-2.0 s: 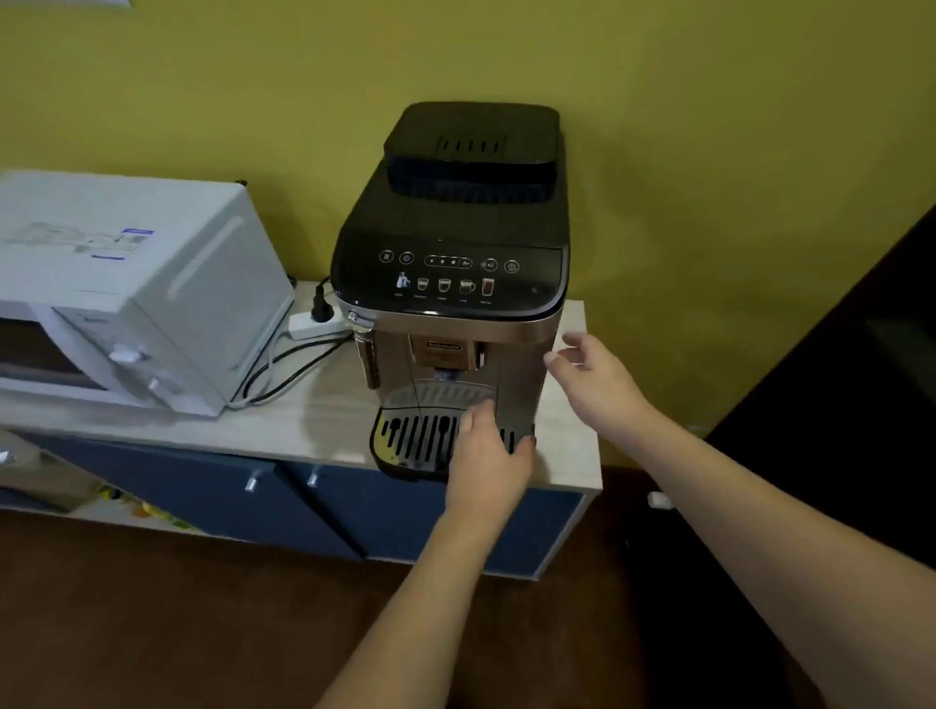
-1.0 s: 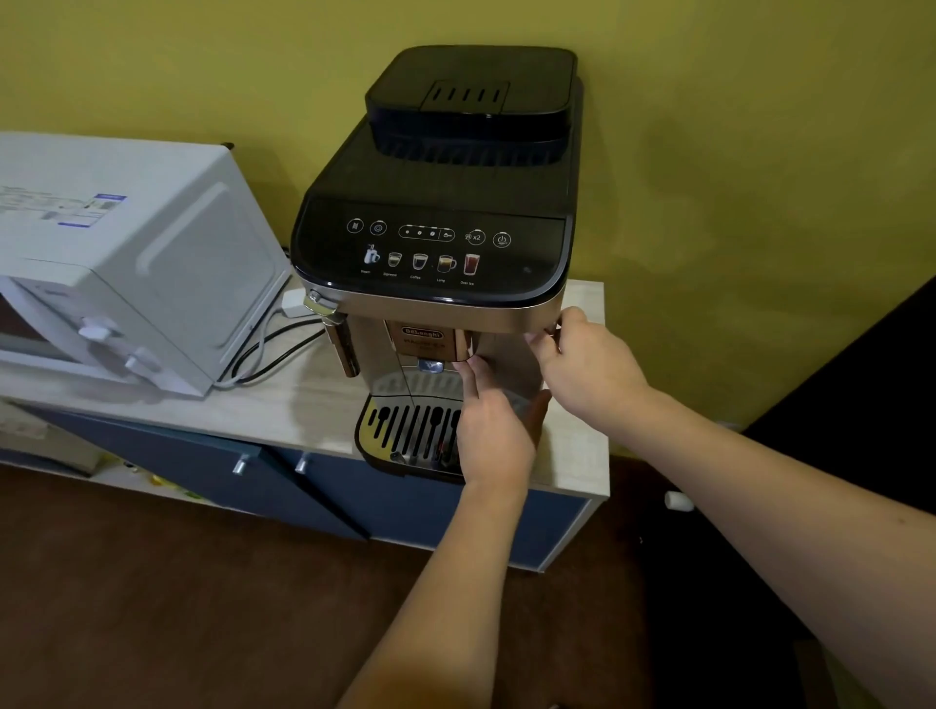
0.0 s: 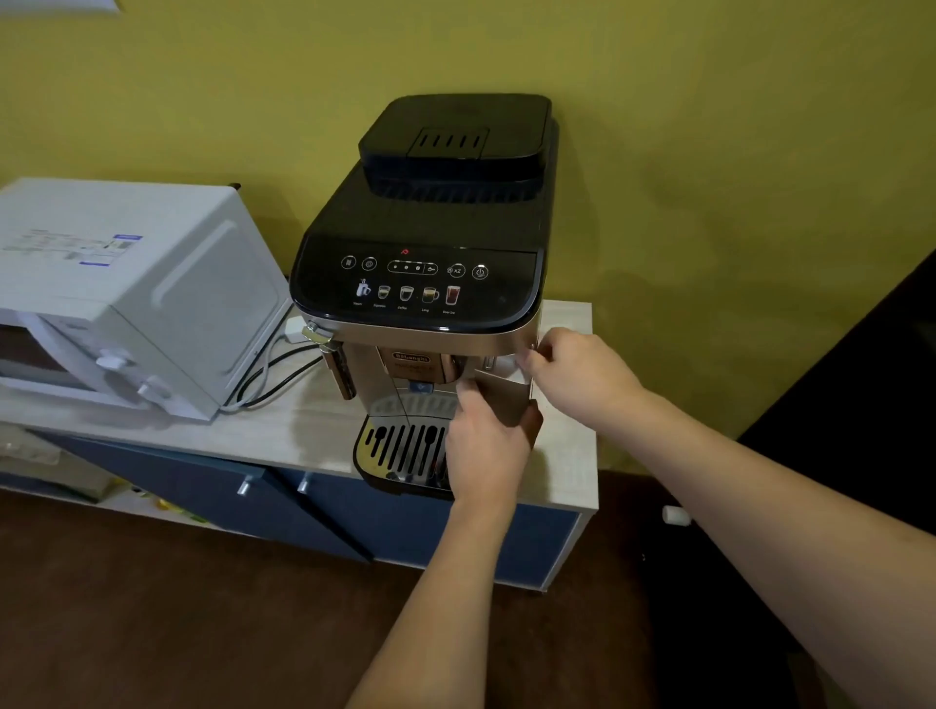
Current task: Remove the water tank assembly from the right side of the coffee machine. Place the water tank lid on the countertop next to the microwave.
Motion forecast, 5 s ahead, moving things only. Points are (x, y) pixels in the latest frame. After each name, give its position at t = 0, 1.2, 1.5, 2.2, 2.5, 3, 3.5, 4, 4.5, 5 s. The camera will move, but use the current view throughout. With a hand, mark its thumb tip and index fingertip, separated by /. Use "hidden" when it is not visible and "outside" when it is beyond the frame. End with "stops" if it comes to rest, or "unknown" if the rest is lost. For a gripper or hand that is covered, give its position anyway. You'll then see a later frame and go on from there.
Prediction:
transparent water tank with silver front: (503, 392) (502, 430) (505, 428) (500, 496) (567, 510) (597, 345) (589, 342) (567, 433) stops
long clear plastic tank lid: hidden (506, 397) (508, 395) (505, 469) (584, 489) (609, 317) (599, 305) (594, 306) (657, 131) outside
left hand: (532, 404)/(482, 384) (532, 459)/(478, 433) (534, 432)/(489, 420) (540, 609)/(490, 573) (638, 632)/(578, 596) (633, 386)/(566, 349) (621, 331)/(584, 308) (598, 317)/(588, 321) (643, 181)/(640, 202) (260, 96)/(265, 107)
right hand: (520, 344)/(537, 359) (513, 350)/(532, 361) (516, 356)/(529, 368) (514, 490)/(531, 510) (584, 498)/(616, 522) (604, 329)/(621, 338) (593, 315)/(600, 320) (600, 314)/(612, 319) (681, 126)/(681, 125) (285, 13)/outside

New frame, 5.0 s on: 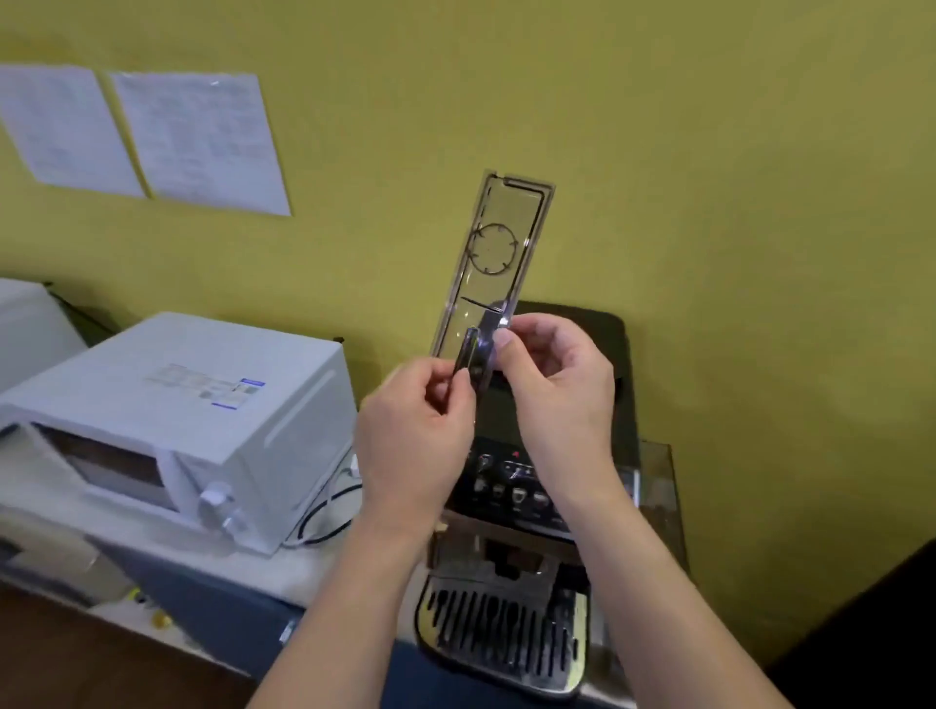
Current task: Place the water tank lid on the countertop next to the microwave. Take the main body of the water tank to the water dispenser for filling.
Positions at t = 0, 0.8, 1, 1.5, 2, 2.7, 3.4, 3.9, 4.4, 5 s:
transparent water tank with silver front: (657, 515) (657, 515) (657, 515) (657, 515) (657, 515) (707, 587) outside hidden hidden hidden
long clear plastic tank lid: (481, 307) (370, 515) (375, 525) (357, 547) (357, 547) (357, 547) (357, 547) hidden hidden hidden
left hand: (464, 370)/(464, 376) (348, 527)/(346, 536) (355, 527)/(357, 531) (435, 611)/(431, 620) (689, 694)/(645, 632) (718, 657)/(648, 581) outside unknown
right hand: (502, 334)/(504, 323) (381, 535)/(377, 531) (388, 545)/(380, 541) (428, 662)/(418, 638) (725, 688)/(698, 652) (698, 588)/(648, 545) outside outside unknown

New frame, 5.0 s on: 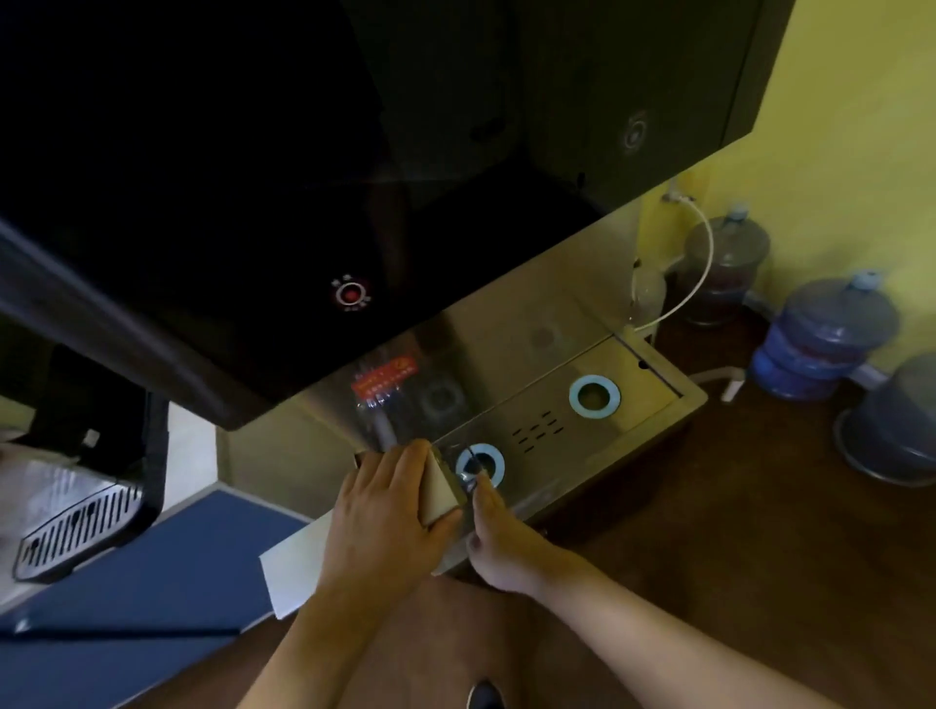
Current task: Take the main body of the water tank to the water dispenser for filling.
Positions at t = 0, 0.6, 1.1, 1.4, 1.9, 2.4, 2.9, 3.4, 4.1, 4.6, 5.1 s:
transparent water tank with silver front: (417, 494) (409, 505) (405, 496) (439, 490) (544, 417) (590, 335) (596, 306) (600, 303) (595, 304) stops
left hand: (463, 514)/(427, 454) (483, 492)/(458, 438) (491, 498)/(479, 434) (491, 494)/(466, 433) (549, 437)/(479, 400) (598, 361)/(523, 354) (593, 318)/(509, 318) (601, 322)/(516, 313) (593, 323)/(507, 313) (592, 322)/(502, 314) (597, 329)/(508, 319)
right hand: (464, 533)/(482, 470) (478, 523)/(471, 476) (472, 525)/(462, 461) (485, 510)/(492, 451) (598, 417)/(584, 357) (677, 292)/(646, 239) (667, 233)/(646, 131) (666, 234)/(659, 119) (659, 239)/(655, 120) (661, 238)/(653, 123) (661, 234)/(655, 130)

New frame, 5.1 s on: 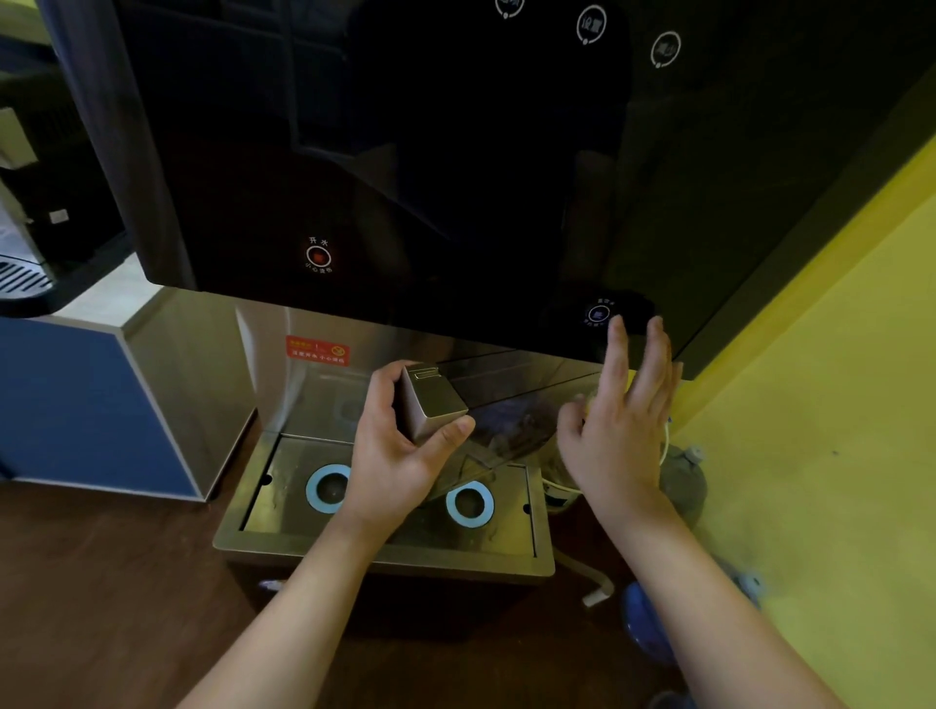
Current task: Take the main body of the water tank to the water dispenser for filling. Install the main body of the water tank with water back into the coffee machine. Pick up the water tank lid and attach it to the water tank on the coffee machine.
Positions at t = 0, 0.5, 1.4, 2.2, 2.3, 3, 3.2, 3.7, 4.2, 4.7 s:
transparent water tank with silver front: (490, 412) (430, 450) outside (66, 200) (83, 201) (49, 210) stops
left hand: (472, 421)/(423, 367) (396, 449)/(356, 395) outside (15, 214)/(3, 195) (40, 211)/(19, 192) outside outside outside outside outside
right hand: (577, 397)/(616, 321) (441, 463)/(435, 364) outside (88, 190)/(51, 174) (103, 187)/(65, 173) outside outside outside outside outside

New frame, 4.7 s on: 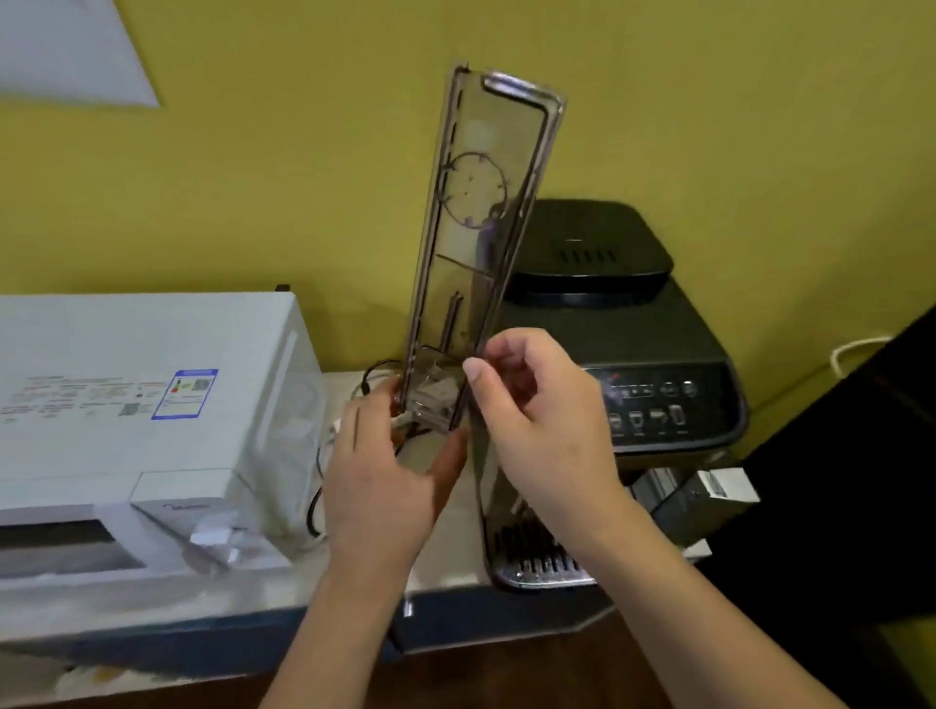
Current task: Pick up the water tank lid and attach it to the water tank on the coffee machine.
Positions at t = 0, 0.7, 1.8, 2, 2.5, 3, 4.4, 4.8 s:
transparent water tank with silver front: (690, 504) (690, 504) (690, 504) (662, 428) (732, 461) (767, 615) (706, 558) (702, 552)
long clear plastic tank lid: (472, 263) (886, 285) (687, 392) (680, 391) (761, 439) (811, 608) (738, 539) (736, 536)
left hand: (468, 423)/(406, 380) (908, 394)/(848, 311) (748, 443)/(698, 444) (738, 446)/(683, 423) (829, 535)/(758, 469) outside (838, 657)/(740, 608) (835, 654)/(749, 613)
right hand: (468, 360)/(474, 350) (889, 320)/(908, 317) (690, 399)/(682, 401) (688, 403)/(669, 390) (760, 449)/(746, 446) (833, 634)/(820, 625) (741, 525)/(714, 509) (733, 526)/(707, 510)

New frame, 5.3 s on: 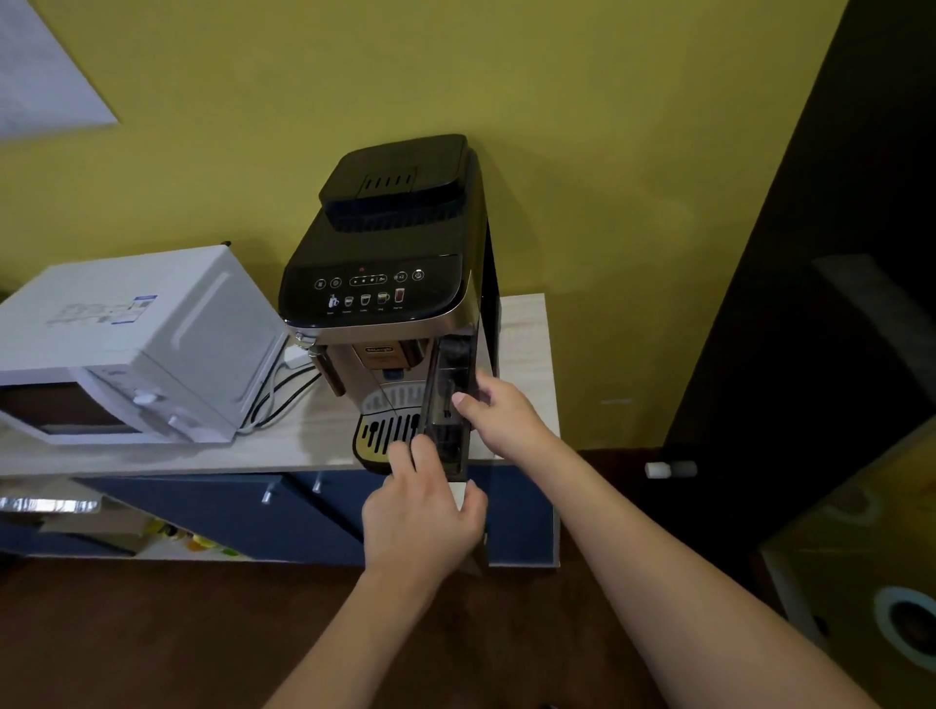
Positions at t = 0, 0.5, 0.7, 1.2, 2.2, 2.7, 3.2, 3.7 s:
transparent water tank with silver front: (452, 424) (462, 410) (460, 402) (460, 381) (460, 379) (449, 408) (452, 396) (457, 369)
long clear plastic tank lid: (450, 398) (453, 385) (453, 375) (453, 362) (459, 344) (447, 351) hidden hidden
left hand: (469, 476)/(432, 456) (473, 450)/(438, 439) (473, 427)/(438, 415) (476, 392)/(440, 377) (478, 365)/(444, 352) (435, 396)/(427, 363) (461, 420)/(435, 371) (467, 399)/(445, 354)
right hand: (450, 391)/(453, 375) (461, 375)/(482, 346) (466, 359)/(480, 335) (506, 322)/(482, 320) (489, 359)/(477, 342) (463, 392)/(475, 351) (458, 383)/(485, 320) (471, 336)/(480, 297)

